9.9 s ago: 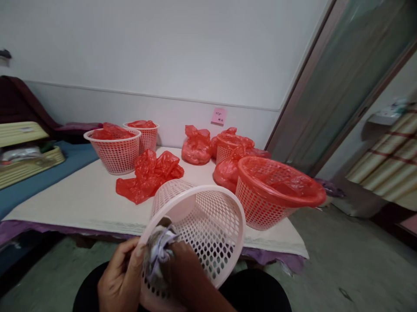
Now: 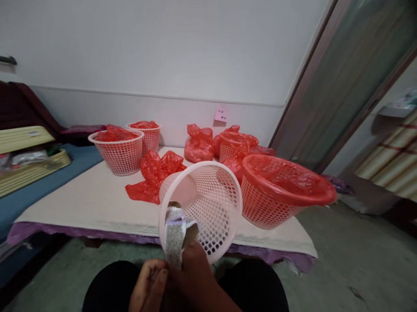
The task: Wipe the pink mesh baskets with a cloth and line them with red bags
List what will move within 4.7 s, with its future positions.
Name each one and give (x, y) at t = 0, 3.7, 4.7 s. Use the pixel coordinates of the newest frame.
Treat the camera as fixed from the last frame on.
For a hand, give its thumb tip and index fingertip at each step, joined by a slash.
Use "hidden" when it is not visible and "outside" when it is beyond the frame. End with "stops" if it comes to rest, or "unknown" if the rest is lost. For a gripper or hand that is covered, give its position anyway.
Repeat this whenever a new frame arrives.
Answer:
white and brown patterned cloth: (177, 234) (169, 257) (176, 255)
right hand: (169, 257)/(166, 252) (178, 262)/(174, 262) (169, 287)/(165, 269)

